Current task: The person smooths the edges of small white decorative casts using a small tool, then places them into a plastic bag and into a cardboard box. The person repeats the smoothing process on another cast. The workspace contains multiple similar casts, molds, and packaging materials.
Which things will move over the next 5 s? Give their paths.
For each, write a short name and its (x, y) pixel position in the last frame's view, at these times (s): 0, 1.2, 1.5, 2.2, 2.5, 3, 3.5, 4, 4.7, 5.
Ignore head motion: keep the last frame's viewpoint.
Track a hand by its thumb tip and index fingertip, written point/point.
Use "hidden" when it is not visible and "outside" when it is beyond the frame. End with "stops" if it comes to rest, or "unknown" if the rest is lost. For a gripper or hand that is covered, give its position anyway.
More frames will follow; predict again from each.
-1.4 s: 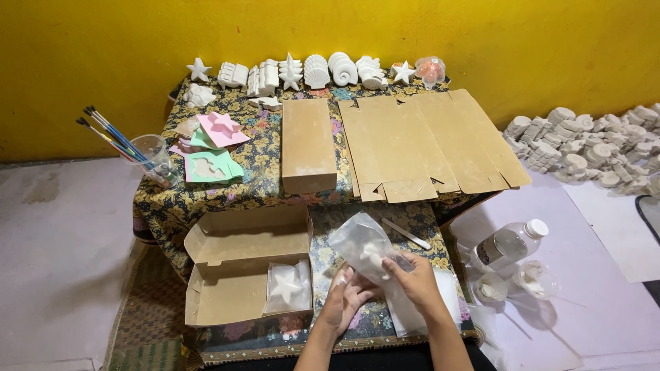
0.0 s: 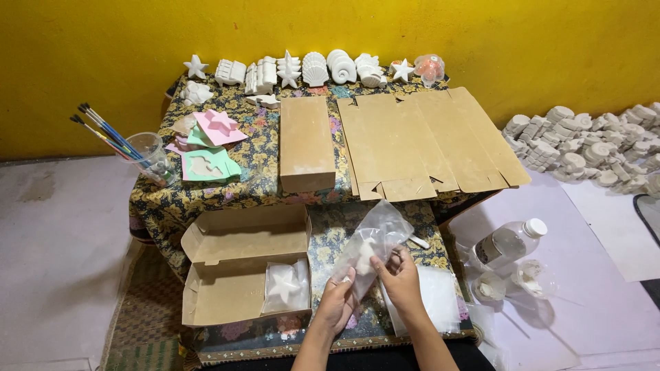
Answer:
clear plastic bag: (371, 247) (375, 264) (372, 263) (380, 262) (375, 262) (376, 258) (356, 247) (358, 260) (367, 268) (357, 258)
white seahorse-shaped cast: (365, 256) (368, 270) (363, 274) (368, 268) (365, 262) (362, 282) (357, 271) (360, 275) stops
left hand: (356, 271)/(361, 260) (354, 272)/(363, 262) (354, 273)/(357, 255) (374, 287)/(363, 264) (367, 281)/(354, 264) (360, 274)/(352, 261) (342, 271)/(342, 267) (347, 271)/(345, 260) (376, 249)/(365, 244) (367, 228)/(349, 203)
right hand: (372, 259)/(379, 246) (380, 258)/(383, 248) (362, 268)/(379, 237) (378, 256)/(381, 253) (380, 263)/(382, 255) (368, 259)/(372, 251) (374, 262)/(369, 265) (371, 256)/(372, 263) (364, 265)/(359, 276) (366, 263)/(355, 271)

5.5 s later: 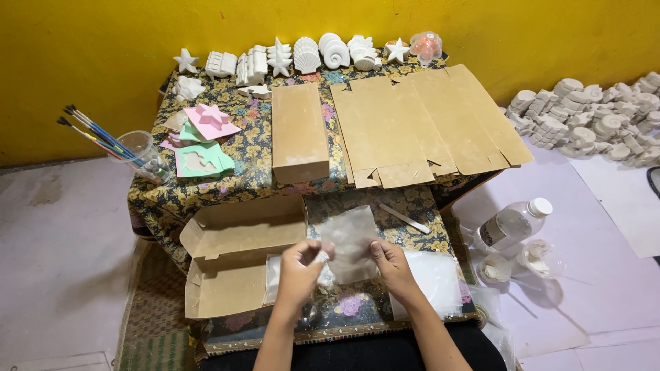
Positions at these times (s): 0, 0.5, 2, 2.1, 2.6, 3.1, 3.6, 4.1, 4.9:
clear plastic bag: (349, 244) (347, 246) (347, 256) (346, 257) (349, 253) (351, 260) (349, 265) (350, 268) (306, 258)
white seahorse-shaped cast: (351, 269) (349, 268) hidden hidden hidden (351, 265) (349, 270) (351, 271) (304, 258)
left hand: (335, 252)/(330, 255) (322, 242)/(319, 249) (335, 258)/(332, 244) (336, 260)/(329, 240) (325, 262)/(328, 243) (344, 276)/(337, 254) (335, 264)/(334, 244) (311, 276)/(304, 253) (193, 314)/(193, 295)
right hand: (371, 241)/(354, 253) (372, 244)/(355, 251) (366, 256)/(357, 251) (369, 252)/(357, 249) (366, 243)/(365, 256) (360, 260)/(356, 234) (360, 257)/(355, 253) (357, 256)/(359, 271) (309, 257)/(309, 259)

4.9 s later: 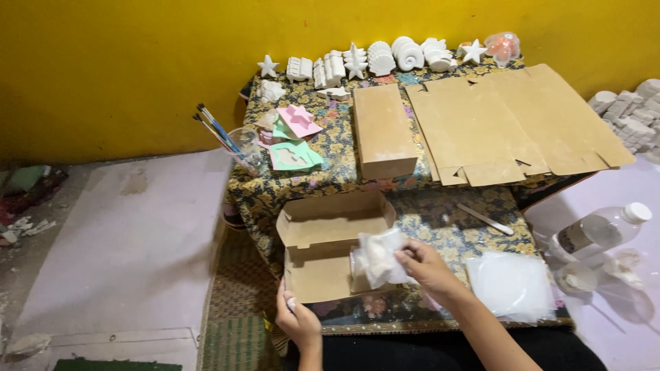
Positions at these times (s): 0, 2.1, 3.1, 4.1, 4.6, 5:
clear plastic bag: (382, 258) (357, 280) stops
white seahorse-shaped cast: (377, 258) (353, 279) stops
white dolphin-shaped cast: (335, 93) (342, 93) (346, 79) (444, 253) (447, 262) (445, 261)
small flat smoothing stick: (486, 218) (486, 218) (486, 218) (486, 218) (495, 229) (485, 250)
right hand: (395, 255)/(394, 257) (348, 97)/(354, 91) (340, 83)/(350, 96) (459, 271)/(446, 268) (490, 237)/(503, 230) (484, 260)/(479, 256)

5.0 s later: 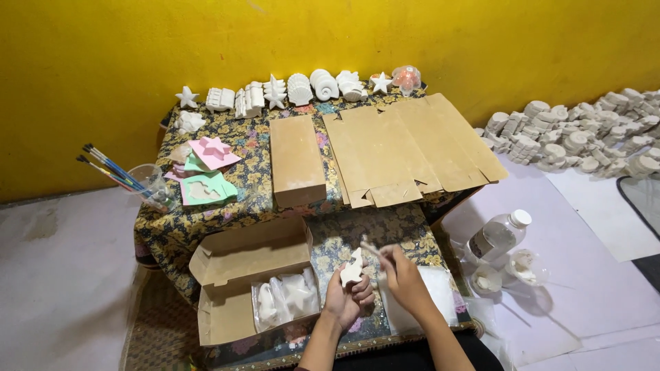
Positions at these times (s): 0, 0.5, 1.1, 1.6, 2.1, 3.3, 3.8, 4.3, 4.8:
small flat smoothing stick: (378, 254) (378, 284) (375, 289) (376, 288) (380, 266) (378, 269) (375, 272) (377, 270) (379, 269)
left hand: (347, 263)/(367, 266) (346, 265)/(371, 268) (349, 267)/(374, 269) (350, 266)/(377, 268) (351, 263)/(368, 276) (353, 265)/(370, 281) (354, 265)/(365, 285) (353, 266)/(367, 281) (352, 266)/(368, 279)
right hand: (384, 262)/(380, 260) (378, 292)/(382, 298) (377, 294)/(384, 300) (377, 296)/(379, 300) (381, 271)/(384, 280) (381, 275)/(380, 274) (378, 282)/(376, 280) (379, 277)/(380, 280) (381, 276)/(383, 279)

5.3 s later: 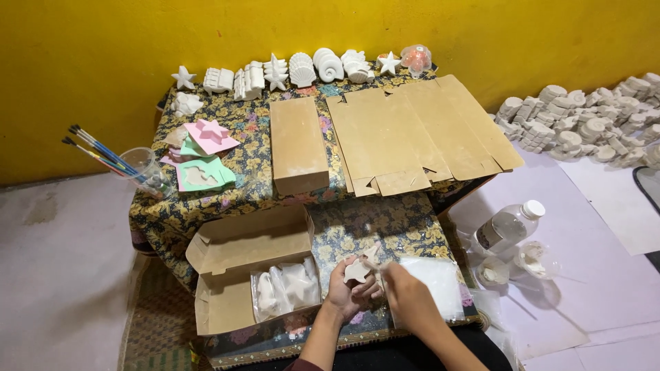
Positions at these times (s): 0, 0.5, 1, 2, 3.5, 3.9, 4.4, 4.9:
white dolphin-shaped cast: (359, 268) (359, 266) (362, 266) (363, 273) (367, 263) (363, 246) stops
small flat smoothing stick: (375, 266) (372, 280) (378, 276) (376, 271) (389, 243) (389, 241) (372, 255) (370, 257)
left hand: (355, 256)/(367, 272) (354, 255)/(375, 270) (355, 255)/(381, 249) (360, 258)/(374, 279) (359, 254)/(384, 256) (355, 239)/(382, 240) (349, 237)/(369, 246) (350, 239)/(375, 245)
right hand: (386, 281)/(384, 284) (386, 291)/(381, 292) (384, 286)/(376, 280) (382, 280)/(377, 276) (390, 249)/(387, 244) (391, 248)/(387, 238) (377, 261)/(376, 264) (375, 262)/(368, 256)

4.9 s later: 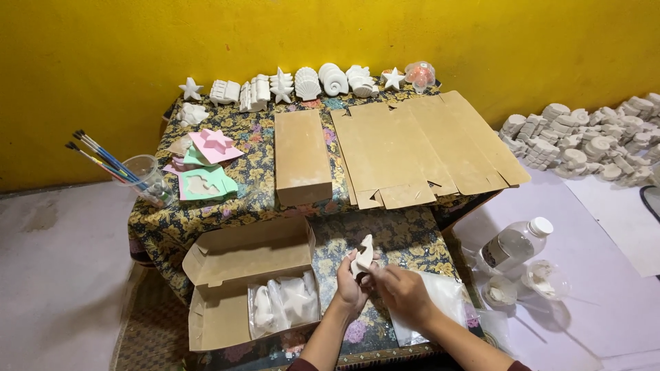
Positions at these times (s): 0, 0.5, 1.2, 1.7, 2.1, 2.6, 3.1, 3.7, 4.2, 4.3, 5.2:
small flat smoothing stick: (371, 271) (371, 273) (371, 263) (369, 264) (371, 264) (380, 254) (380, 250) (376, 262) (379, 268) (378, 273) (368, 270)
left hand: (351, 252)/(377, 258) (350, 253)/(378, 259) (354, 253)/(367, 271) (354, 252)/(370, 268) (356, 251)/(370, 268) (358, 251)/(366, 272) (356, 251)/(366, 271) (353, 250)/(383, 246) (353, 251)/(381, 246) (351, 250)/(380, 243) (354, 253)/(370, 266)
right hand: (377, 276)/(370, 270) (376, 279)/(372, 282) (377, 273)/(372, 269) (375, 275)/(370, 273) (380, 274)/(371, 260) (387, 268)/(381, 255) (386, 265)/(381, 253) (378, 272)/(369, 267) (387, 282)/(380, 266) (381, 285)/(374, 281) (377, 277)/(371, 270)

